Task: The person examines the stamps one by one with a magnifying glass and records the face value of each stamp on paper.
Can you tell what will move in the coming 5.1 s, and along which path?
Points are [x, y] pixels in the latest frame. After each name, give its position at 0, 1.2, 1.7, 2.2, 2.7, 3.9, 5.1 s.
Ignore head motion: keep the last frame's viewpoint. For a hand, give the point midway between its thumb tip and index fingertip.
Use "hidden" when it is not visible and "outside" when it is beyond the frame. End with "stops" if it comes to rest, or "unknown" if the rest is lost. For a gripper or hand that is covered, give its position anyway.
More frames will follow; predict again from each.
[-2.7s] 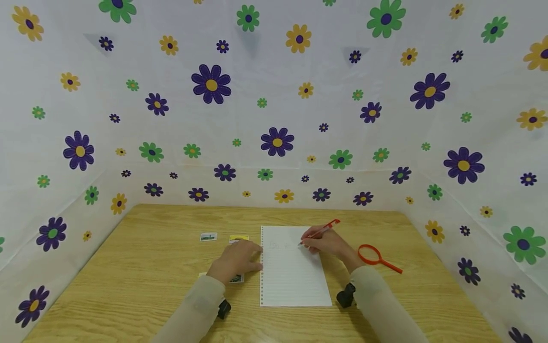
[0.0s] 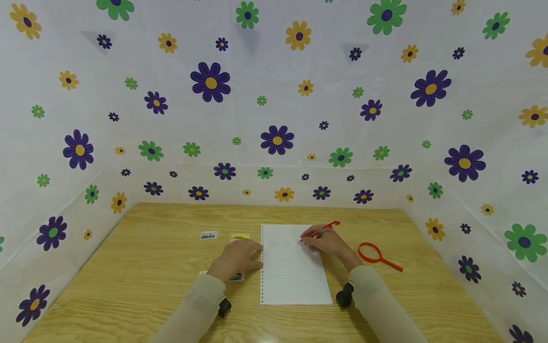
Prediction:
red pen: [319, 232] [320, 232] [321, 230] [325, 230] [334, 237] [349, 253] [346, 265]
right hand: [303, 238] [305, 238] [305, 237] [312, 232] [321, 233] [341, 242] [343, 246]

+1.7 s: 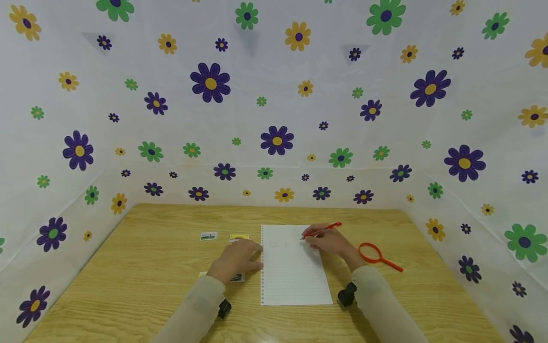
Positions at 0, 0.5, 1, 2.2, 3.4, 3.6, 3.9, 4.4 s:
red pen: [321, 231] [325, 231] [334, 237] [349, 254] [346, 265] stops
right hand: [305, 237] [312, 232] [321, 233] [342, 242] stops

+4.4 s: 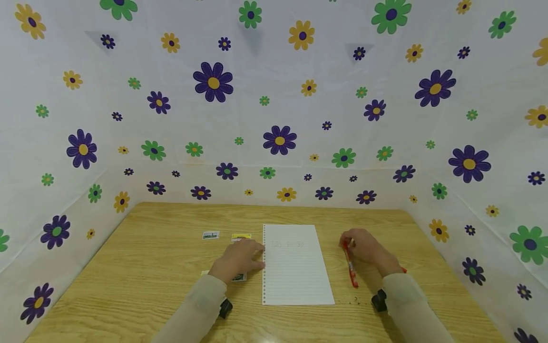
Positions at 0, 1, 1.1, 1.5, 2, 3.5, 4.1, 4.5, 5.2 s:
left hand: [267, 255] [267, 255] [267, 255] [267, 254] [267, 255] [247, 247] [228, 236] [215, 232] [209, 234]
right hand: [345, 244] [344, 246] [344, 246] [344, 246] [345, 244] [355, 242] [368, 245] [374, 246] [376, 248]

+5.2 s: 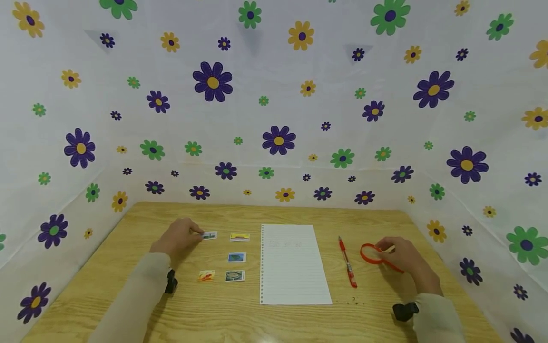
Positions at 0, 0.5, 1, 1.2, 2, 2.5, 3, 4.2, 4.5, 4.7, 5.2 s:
red magnifying glass: [381, 259] [381, 259] [379, 260] [380, 261] [360, 246] [322, 236] [293, 231] [242, 227] [237, 228] [234, 231] [232, 232]
right hand: [375, 248] [379, 250] [383, 258] [384, 258] [362, 244] [324, 236] [296, 231] [246, 227] [241, 228] [238, 230] [235, 231]

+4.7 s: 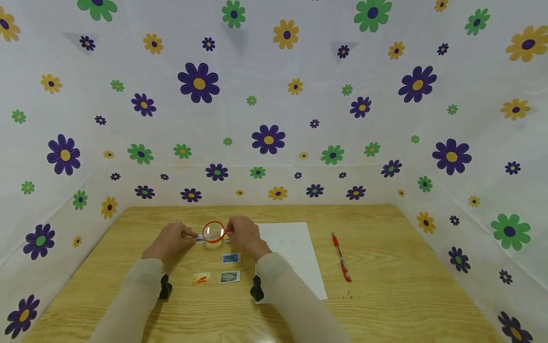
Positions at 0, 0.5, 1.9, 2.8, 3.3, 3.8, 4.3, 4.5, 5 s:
red magnifying glass: [225, 232] [223, 233] [219, 235] [226, 232] [253, 231] [278, 229] [301, 229] [311, 229] [329, 230]
right hand: [231, 231] [228, 232] [226, 234] [231, 231] [257, 230] [282, 229] [304, 229] [313, 229] [331, 231]

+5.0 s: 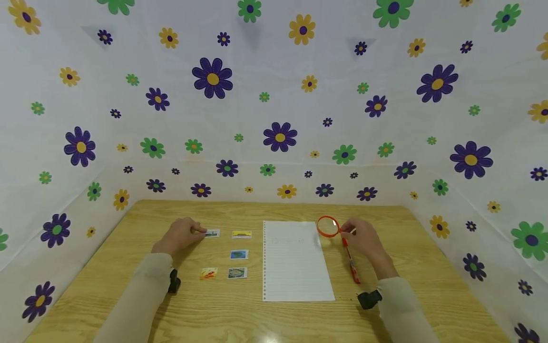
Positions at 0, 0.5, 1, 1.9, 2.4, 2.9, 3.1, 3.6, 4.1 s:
red magnifying glass: [339, 231] [352, 232] [366, 238] [380, 249] [382, 253] [384, 252] [384, 253] [385, 255] [394, 260]
right hand: [341, 231] [354, 234] [368, 238] [381, 247] [384, 250] [385, 250] [385, 250] [385, 253] [385, 247]

